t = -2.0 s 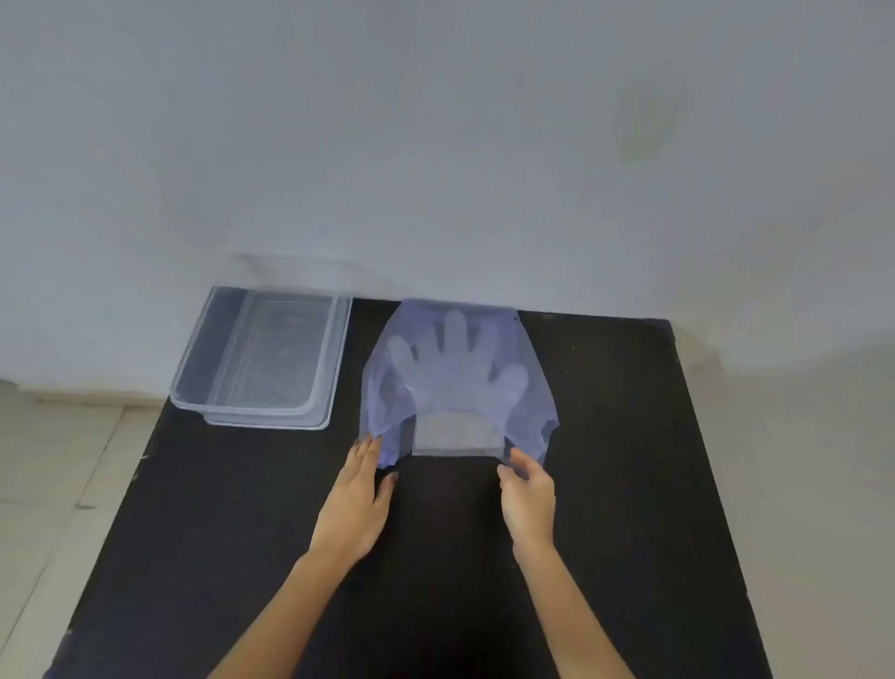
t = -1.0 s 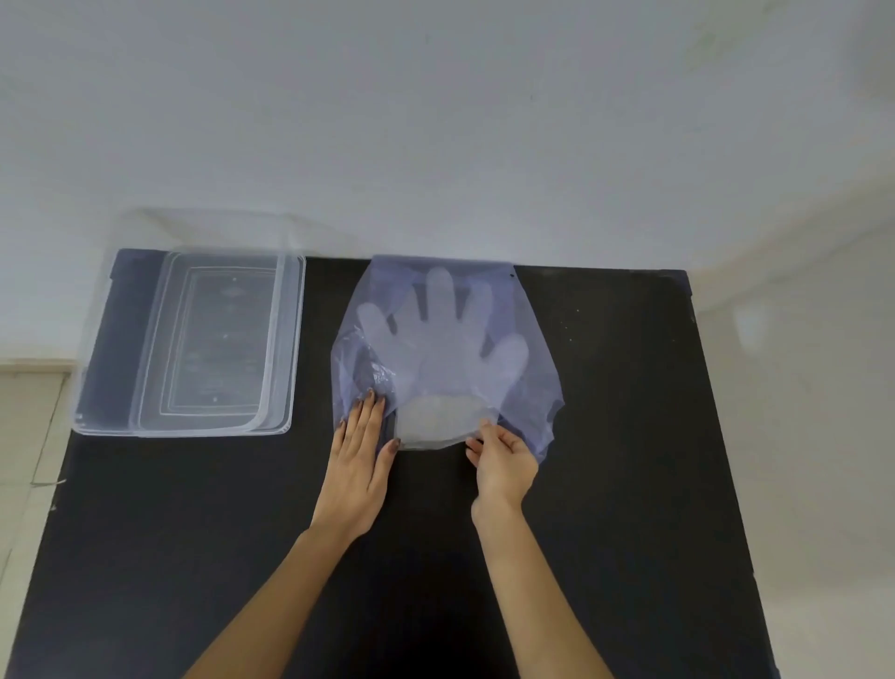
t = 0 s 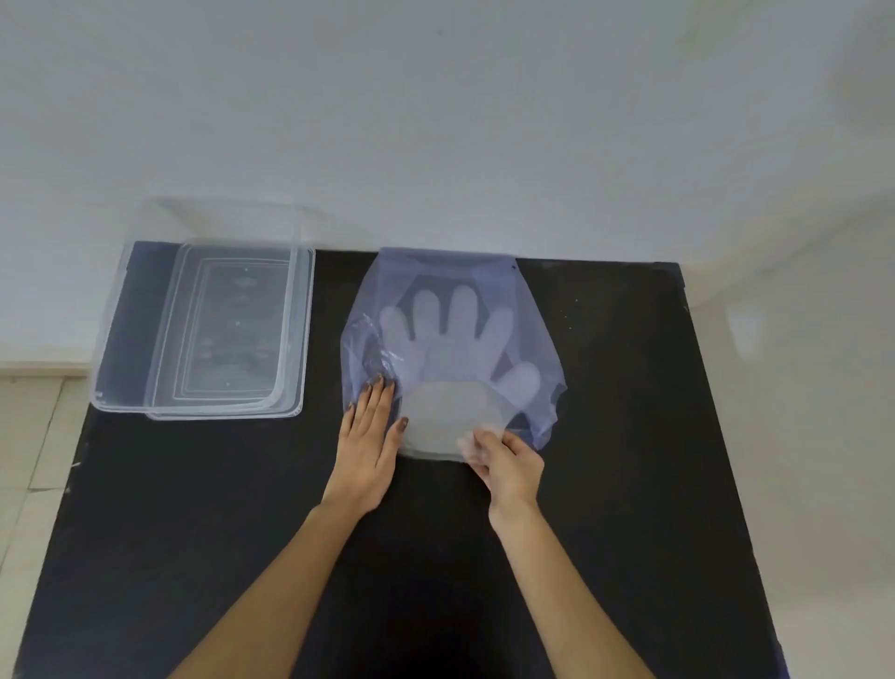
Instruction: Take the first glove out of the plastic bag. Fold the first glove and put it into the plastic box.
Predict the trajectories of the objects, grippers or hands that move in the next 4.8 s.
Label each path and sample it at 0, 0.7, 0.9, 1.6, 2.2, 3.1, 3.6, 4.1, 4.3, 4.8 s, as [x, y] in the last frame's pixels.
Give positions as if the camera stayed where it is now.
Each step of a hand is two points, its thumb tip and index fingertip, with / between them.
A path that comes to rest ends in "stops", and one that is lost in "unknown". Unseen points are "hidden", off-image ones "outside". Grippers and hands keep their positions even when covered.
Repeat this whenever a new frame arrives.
translucent disposable plastic glove: [452, 379] [458, 498] [454, 515] [445, 606] [452, 610] [456, 602] [458, 612] [451, 622] [443, 629] [446, 656]
left hand: [399, 420]/[390, 380] [369, 473]/[376, 445] [394, 531]/[403, 507] [392, 633]/[383, 589] outside outside [420, 673]/[431, 658] outside/[409, 672] outside/[390, 670] outside/[432, 663]
right hand: [475, 438]/[476, 434] [508, 544]/[506, 533] [503, 559]/[503, 544] [509, 639]/[510, 617] [550, 660]/[548, 628] outside/[520, 642] [545, 650]/[537, 649] [521, 644]/[526, 622] [520, 645]/[514, 622] [513, 639]/[507, 631]

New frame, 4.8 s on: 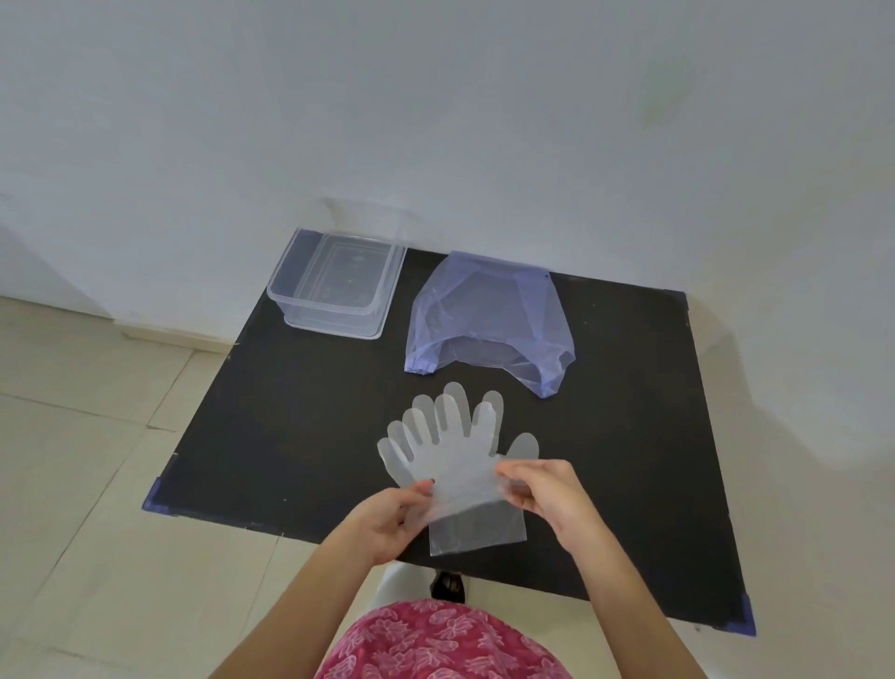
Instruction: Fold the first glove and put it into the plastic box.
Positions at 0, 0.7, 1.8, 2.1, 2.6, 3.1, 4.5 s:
translucent disposable plastic glove: [453, 463] [432, 481] [303, 298] [317, 237] [331, 170] [335, 215] [344, 266]
left hand: [434, 503]/[442, 491] [406, 493]/[401, 457] [253, 291]/[273, 273] [270, 233]/[288, 216] [278, 188]/[295, 150] [296, 240]/[312, 198] [344, 284]/[356, 287]
right hand: [501, 472]/[498, 470] [475, 482]/[471, 458] [348, 297]/[356, 280] [361, 241]/[371, 230] [360, 200]/[380, 172] [359, 252]/[372, 229] [369, 248]/[376, 234]

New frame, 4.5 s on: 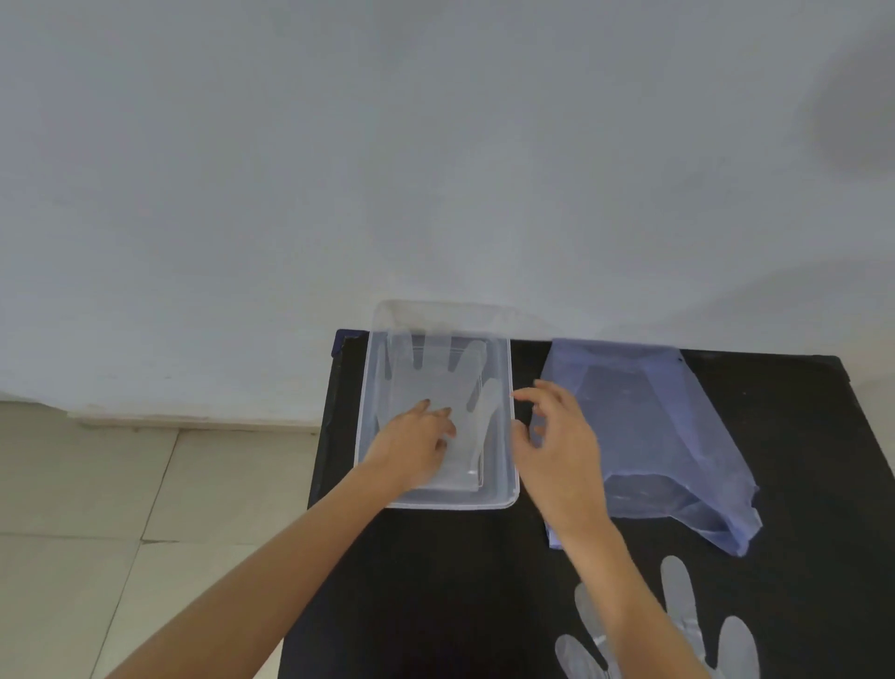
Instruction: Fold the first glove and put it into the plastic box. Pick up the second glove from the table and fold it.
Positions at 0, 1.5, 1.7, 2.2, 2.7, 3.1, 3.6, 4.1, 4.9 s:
translucent disposable plastic glove: [436, 403] [440, 411] [443, 411] [440, 410] [442, 408] [443, 405] [443, 409] [444, 409] [444, 433]
left hand: [446, 438]/[457, 429] [467, 402]/[448, 343] [476, 391]/[453, 337] [457, 380]/[419, 340] [471, 379]/[446, 335] [492, 393]/[488, 349] [456, 457]/[449, 385] [458, 458]/[452, 385] [545, 676]/[543, 644]
right hand: [512, 417]/[514, 389] [499, 446]/[510, 425] [499, 446]/[511, 427] [498, 445]/[510, 427] [503, 442]/[510, 427] [504, 442]/[511, 425] [503, 444]/[510, 427] [503, 441]/[509, 426] outside/[698, 643]

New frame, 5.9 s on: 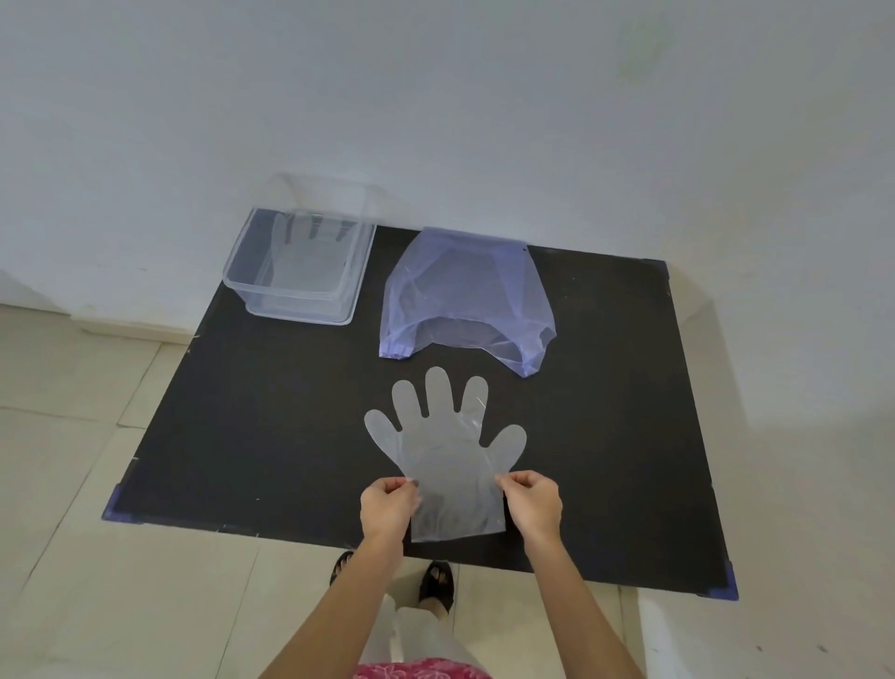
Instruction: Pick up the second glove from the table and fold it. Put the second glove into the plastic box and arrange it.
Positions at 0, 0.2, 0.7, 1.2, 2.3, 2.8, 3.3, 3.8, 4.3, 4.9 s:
translucent disposable plastic glove: [447, 459] [447, 458] [447, 452] [428, 436] [325, 215] [326, 207] [333, 247] [333, 272] stops
left hand: [416, 484]/[413, 483] [415, 482]/[409, 479] [412, 485]/[413, 456] [383, 438]/[374, 414] [236, 180]/[240, 152] [249, 188]/[245, 139] [268, 235]/[268, 188] [279, 254]/[272, 208] [281, 261]/[270, 218] [286, 256]/[274, 220]
right hand: [501, 479]/[499, 484] [501, 479]/[505, 474] [500, 476]/[491, 451] [472, 421]/[475, 396] [327, 188]/[340, 169] [323, 207]/[346, 175] [319, 240]/[338, 210] [326, 263]/[326, 254] [323, 268]/[327, 257] [318, 272]/[327, 257]

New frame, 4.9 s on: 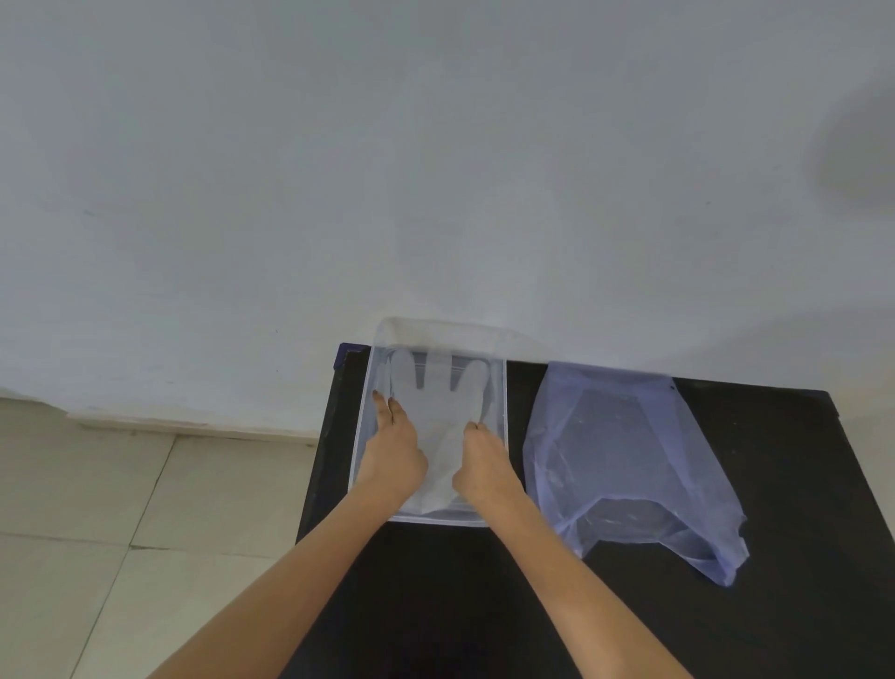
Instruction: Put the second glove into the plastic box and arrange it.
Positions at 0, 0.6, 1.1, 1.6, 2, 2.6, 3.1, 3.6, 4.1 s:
left hand: [413, 443]/[391, 388] [458, 442]/[473, 428] [465, 468]/[487, 425] [462, 436]/[465, 391] [471, 425]/[449, 375] [478, 430]/[464, 384] [459, 418]/[434, 374] [414, 461]/[413, 465] [409, 490]/[420, 496]
right hand: [457, 463]/[459, 434] [525, 433]/[521, 417] [501, 441]/[502, 419] stops

